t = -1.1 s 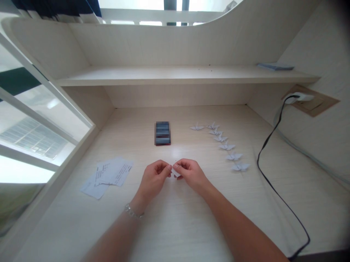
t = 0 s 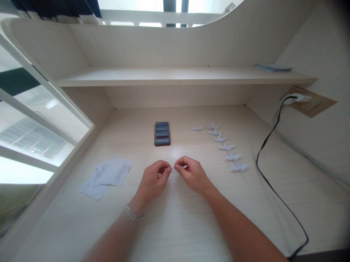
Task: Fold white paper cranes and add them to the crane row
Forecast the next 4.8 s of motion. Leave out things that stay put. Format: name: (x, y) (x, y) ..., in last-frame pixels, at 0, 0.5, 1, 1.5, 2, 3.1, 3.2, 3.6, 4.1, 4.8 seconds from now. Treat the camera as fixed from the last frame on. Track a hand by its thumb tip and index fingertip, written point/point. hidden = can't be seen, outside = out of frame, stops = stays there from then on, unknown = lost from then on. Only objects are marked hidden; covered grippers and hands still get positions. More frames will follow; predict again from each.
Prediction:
left hand: (171, 169)/(173, 171) (171, 167)/(171, 168) (169, 165)/(169, 168) (169, 165)/(168, 158) (171, 168)/(170, 158) (173, 168)/(171, 166) (173, 168)/(172, 167) (170, 166)/(171, 166) (170, 165)/(171, 164) (172, 167)/(170, 162)
right hand: (177, 167)/(175, 168) (177, 166)/(175, 169) (176, 164)/(175, 165) (177, 165)/(174, 158) (176, 165)/(173, 159) (175, 165)/(176, 164) (175, 166)/(176, 165) (171, 172)/(173, 165) (174, 166)/(174, 164) (175, 165)/(177, 162)

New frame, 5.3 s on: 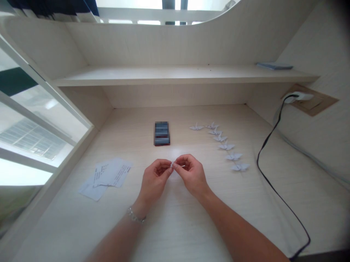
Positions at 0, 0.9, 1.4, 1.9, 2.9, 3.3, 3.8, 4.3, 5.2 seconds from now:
white paper crane: (173, 167) (173, 167) (175, 173) (175, 173) (169, 171) (169, 170) (172, 168) (170, 171) (170, 170)
left hand: (174, 169)/(172, 165) (173, 170)/(172, 166) (175, 171)/(173, 167) (175, 172)/(172, 167) (170, 166)/(169, 167) (167, 163)/(166, 165) (170, 167)/(165, 159) (167, 167)/(163, 159) (169, 166)/(168, 164)
right hand: (175, 165)/(177, 162) (175, 165)/(178, 162) (176, 165)/(180, 163) (175, 166)/(178, 165) (170, 170)/(172, 175) (168, 174)/(172, 180) (170, 171)/(174, 177) (170, 176)/(173, 181) (173, 165)/(172, 173)

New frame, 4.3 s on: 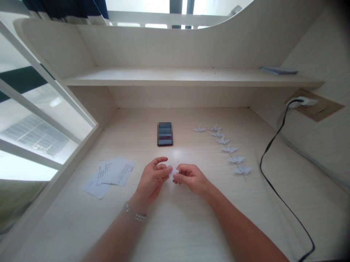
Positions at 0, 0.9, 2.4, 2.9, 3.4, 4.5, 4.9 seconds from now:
right hand: (174, 176)/(176, 181) (177, 166)/(175, 174) (177, 168)/(177, 164) (176, 169)/(176, 165) (176, 170)/(175, 167) (176, 172)/(177, 171) (173, 171)/(179, 168)

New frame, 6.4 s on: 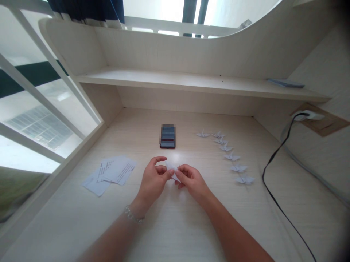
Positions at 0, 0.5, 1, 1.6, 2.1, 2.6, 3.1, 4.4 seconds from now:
white paper crane: (174, 171) (176, 170) (176, 173) (174, 169) (178, 169) (182, 171) (180, 167) (175, 170)
left hand: (175, 170)/(167, 160) (178, 172)/(172, 162) (173, 169)/(174, 166) (175, 170)/(172, 165) (177, 172)/(173, 166) (180, 175)/(180, 178) (178, 171)/(178, 175) (177, 170)/(172, 165)
right hand: (176, 172)/(176, 176) (179, 170)/(178, 174) (182, 172)/(179, 178) (175, 174)/(174, 169) (180, 166)/(179, 172) (179, 169)/(179, 171) (178, 169)/(181, 177) (178, 173)/(177, 174)

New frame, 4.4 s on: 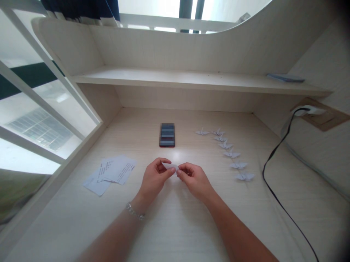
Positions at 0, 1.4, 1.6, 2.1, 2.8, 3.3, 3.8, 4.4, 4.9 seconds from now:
left hand: (176, 169)/(171, 163) (174, 169)/(170, 164) (176, 170)/(171, 164) (176, 171)/(171, 166) (175, 170)/(173, 165) (174, 169)/(173, 162) (177, 172)/(176, 168) (176, 171)/(177, 169) (177, 173)/(177, 171)
right hand: (177, 171)/(176, 173) (179, 169)/(178, 171) (177, 171)/(177, 175) (175, 176)/(176, 173) (181, 167)/(179, 164) (179, 168)/(178, 163) (178, 171)/(177, 168) stops

